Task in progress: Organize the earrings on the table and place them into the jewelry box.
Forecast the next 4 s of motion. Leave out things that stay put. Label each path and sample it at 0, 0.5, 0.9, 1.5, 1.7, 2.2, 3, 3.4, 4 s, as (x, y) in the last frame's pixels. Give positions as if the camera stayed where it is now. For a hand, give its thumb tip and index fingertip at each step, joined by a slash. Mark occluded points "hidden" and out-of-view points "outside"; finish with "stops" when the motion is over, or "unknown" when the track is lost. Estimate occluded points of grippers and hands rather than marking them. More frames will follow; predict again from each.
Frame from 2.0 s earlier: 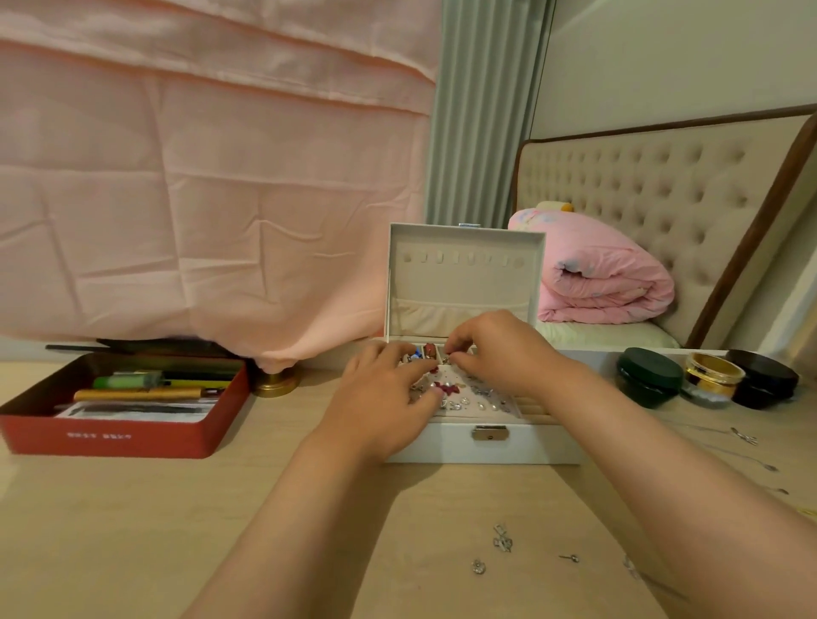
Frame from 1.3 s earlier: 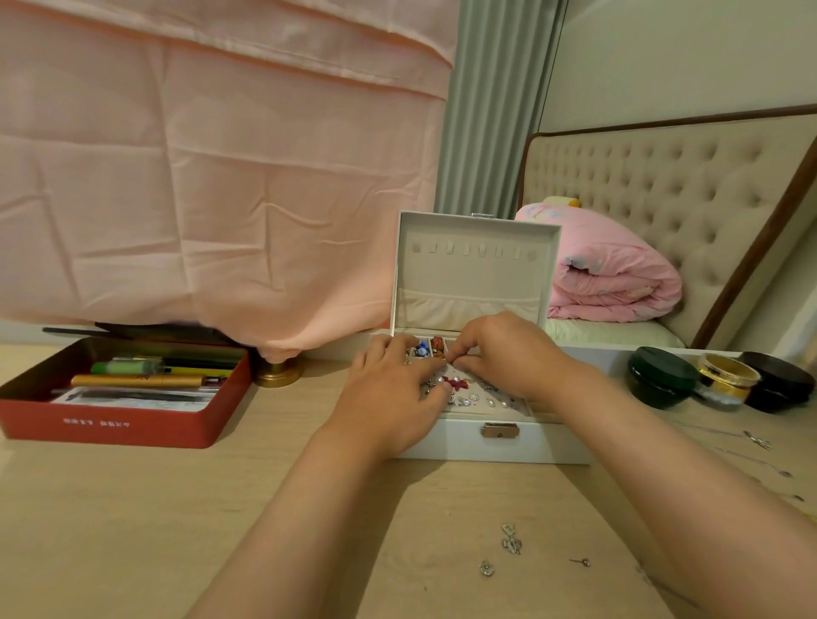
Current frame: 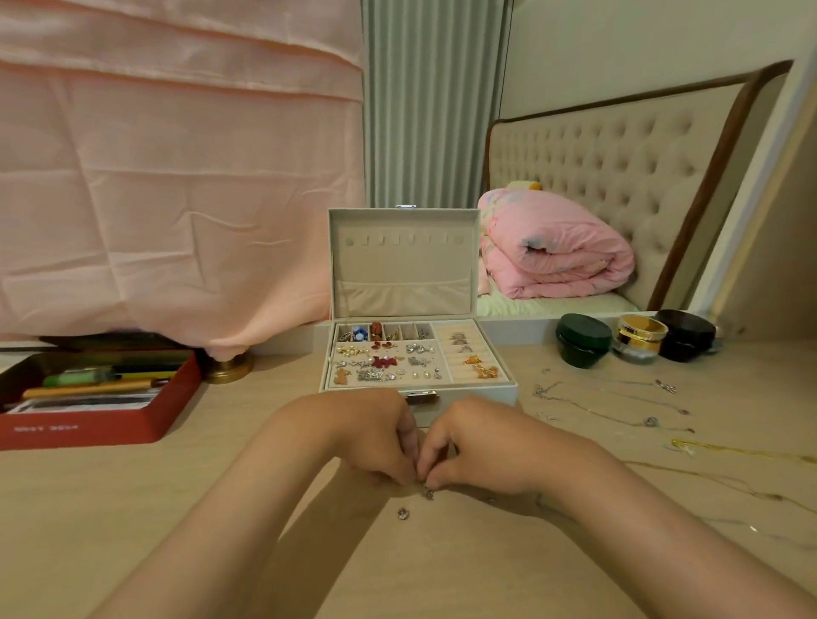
silver ornate earring: (424, 486) (436, 397) (437, 378) (462, 414) (463, 406) (445, 392) (368, 330) (348, 355) (348, 356)
left hand: (414, 480)/(416, 474) (432, 391)/(433, 402) (432, 372)/(433, 388) (457, 413)/(462, 424) (456, 409)/(459, 412) (443, 395)/(447, 405) (319, 341)/(338, 339) (329, 354)/(346, 353) (329, 354)/(346, 353)
right hand: (426, 483)/(414, 476) (439, 389)/(430, 396) (444, 377)/(434, 371) (466, 414)/(458, 412) (468, 409)/(457, 406) (443, 400)/(440, 393) (376, 331)/(369, 323) (352, 351)/(342, 348) (357, 352)/(346, 351)

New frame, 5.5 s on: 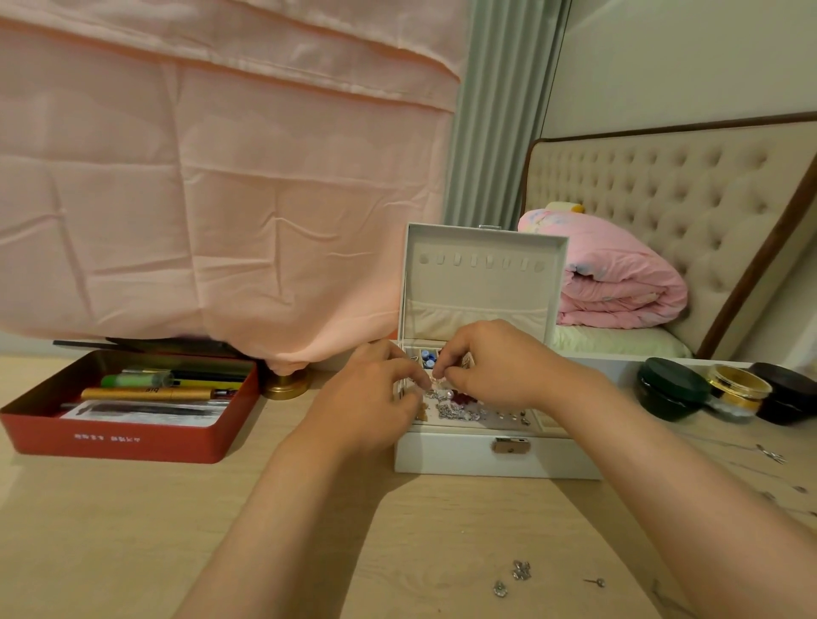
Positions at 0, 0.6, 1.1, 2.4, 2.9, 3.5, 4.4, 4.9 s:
silver ornate earring: (521, 570) (521, 570) (526, 496) (549, 420) (526, 377) (491, 395) (470, 376) (469, 379)
left hand: (422, 387)/(434, 383) (504, 505)/(503, 510) (517, 499)/(523, 499) (548, 425)/(545, 436) (465, 371)/(481, 364) (466, 394)/(480, 385) (450, 380)/(455, 358) (451, 381)/(456, 369)
right hand: (452, 370)/(433, 377) (544, 574)/(511, 538) (534, 495)/(520, 500) (557, 429)/(548, 418) (523, 382)/(522, 372) (493, 394)/(482, 383) (476, 377)/(464, 370) (477, 372)/(467, 376)

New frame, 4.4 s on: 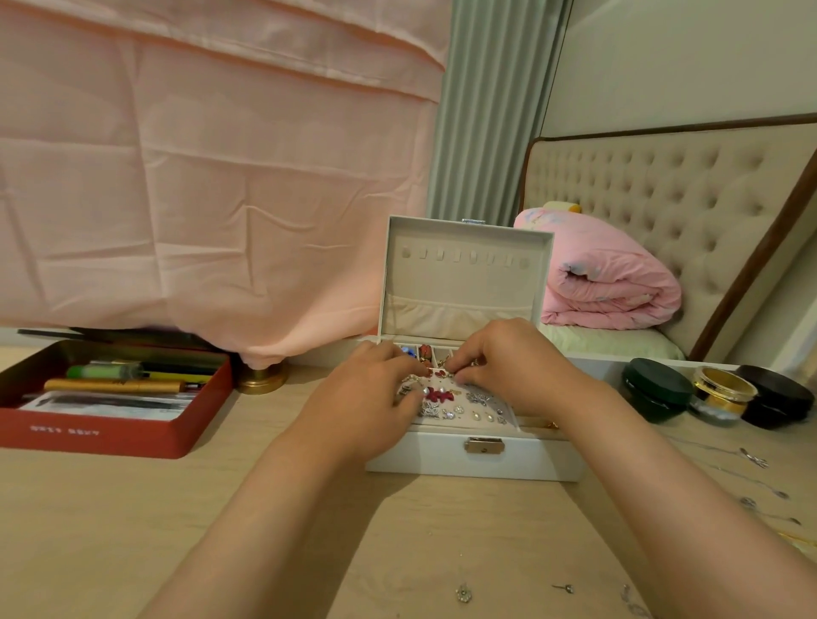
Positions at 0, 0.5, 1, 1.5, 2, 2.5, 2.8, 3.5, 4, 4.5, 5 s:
round silver earring: (463, 593) (463, 593) (463, 593) (449, 544) (457, 469) (447, 477) (450, 481) (458, 405) (454, 403) hidden hidden
small silver stud earring: (564, 588) (564, 588) (564, 588) (564, 588) (564, 588) (564, 588) (564, 588) (564, 588) (564, 588) (564, 588) (541, 557)
left hand: (425, 377)/(432, 354) (426, 378)/(433, 365) (462, 496)/(461, 503) (447, 535)/(455, 524) (449, 479)/(466, 464) (440, 472)/(447, 494) (442, 474)/(448, 493) (455, 429)/(458, 403) (453, 430)/(456, 405) (547, 542)/(542, 533) (555, 561)/(543, 546)
right hand: (453, 374)/(442, 367) (455, 369)/(445, 373) (489, 559)/(478, 540) (455, 548)/(444, 545) (466, 472)/(458, 455) (455, 477)/(444, 469) (454, 485)/(446, 467) (463, 402)/(451, 396) (459, 401)/(449, 396) (575, 595)/(551, 563) (538, 550)/(537, 552)

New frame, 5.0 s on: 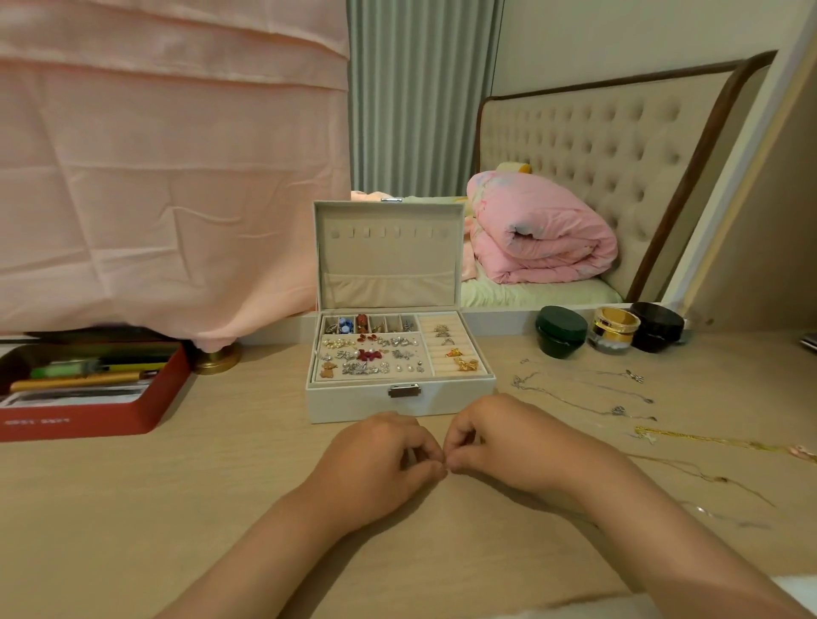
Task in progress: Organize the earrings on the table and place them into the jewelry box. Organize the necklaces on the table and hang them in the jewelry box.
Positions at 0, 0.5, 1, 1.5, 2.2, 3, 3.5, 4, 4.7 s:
small silver stud earring: (447, 467) (424, 412) (416, 346) (420, 351) hidden hidden hidden hidden hidden
silver necklace with ornate pendant: (540, 504) (540, 504) (540, 504) (540, 504) (540, 504) (525, 486) (528, 484) (490, 474) (451, 453)
left hand: (450, 466)/(445, 458) (422, 415)/(418, 423) (393, 356)/(400, 343) (398, 359)/(407, 350) (404, 369)/(410, 352) (535, 480)/(536, 478) (489, 424)/(491, 435) (429, 379)/(430, 406) (396, 358)/(418, 387)
right hand: (440, 461)/(441, 463) (422, 404)/(418, 410) (418, 339)/(414, 343) (421, 340)/(418, 343) (427, 334)/(419, 334) (536, 499)/(533, 498) (492, 442)/(488, 456) (448, 390)/(443, 408) (410, 371)/(418, 400)

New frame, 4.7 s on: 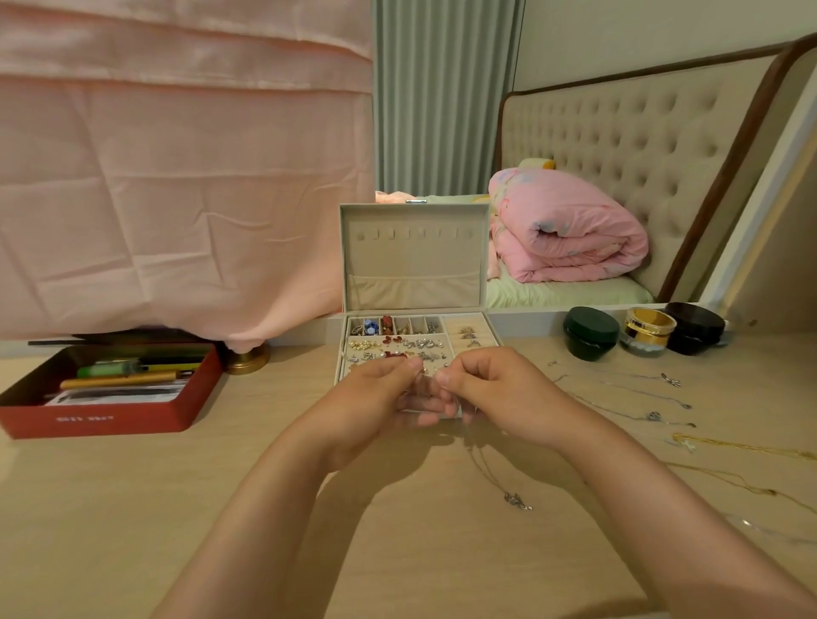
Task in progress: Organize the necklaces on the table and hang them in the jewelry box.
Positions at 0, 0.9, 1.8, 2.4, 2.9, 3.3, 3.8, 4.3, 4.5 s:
silver necklace with ornate pendant: (479, 457) (475, 418) (421, 395) (436, 299) (390, 249) (367, 233) (360, 252) (373, 282) (395, 270)
left hand: (423, 360)/(445, 390) (426, 369)/(429, 385) (379, 346)/(376, 372) (383, 288)/(384, 305) (346, 220)/(336, 240) (338, 225)/(330, 247) (354, 261)/(352, 281) (354, 263)/(375, 261) (356, 263)/(371, 256)
right hand: (437, 374)/(446, 403) (417, 342)/(423, 376) (410, 360)/(409, 374) (434, 245)/(441, 258) (376, 217)/(380, 225) (368, 215)/(367, 219) (367, 255)/(367, 264) (367, 280)/(366, 284) (382, 241)/(384, 252)

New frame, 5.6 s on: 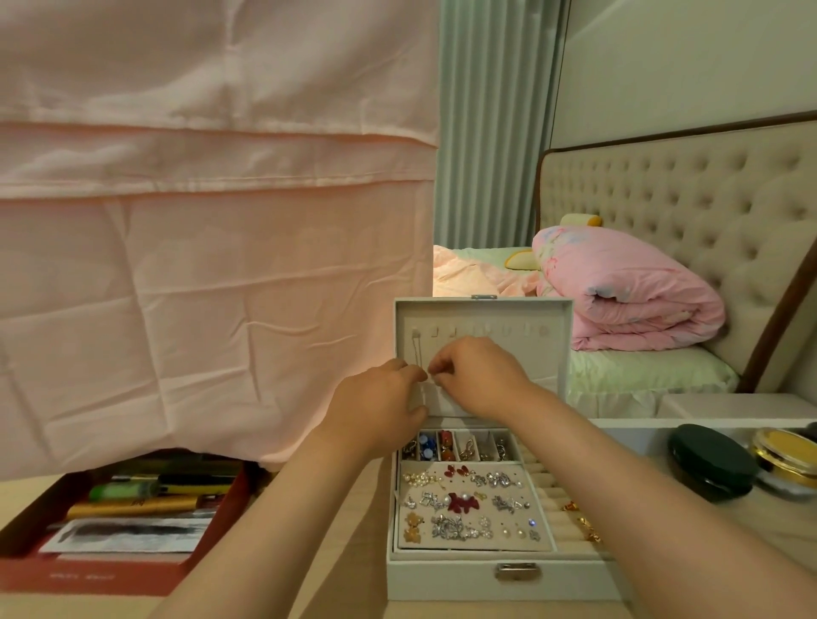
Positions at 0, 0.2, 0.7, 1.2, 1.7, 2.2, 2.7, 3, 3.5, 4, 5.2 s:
thin silver necklace with small pendant: outside outside outside outside outside outside outside outside outside (529, 596) (425, 319)
left hand: (428, 395)/(432, 363) (436, 390)/(437, 363) (691, 536)/(686, 529) outside outside outside (395, 581)/(388, 602) (391, 603)/outside (479, 585)/(493, 564) (457, 507)/(458, 543) (406, 326)/(398, 350)
right hand: (435, 372)/(426, 367) (440, 380)/(426, 369) (716, 567)/(701, 561) outside outside outside (579, 608)/outside (530, 571)/(535, 593) (467, 555)/(468, 593) (530, 541)/(554, 590) (444, 311)/(443, 319)

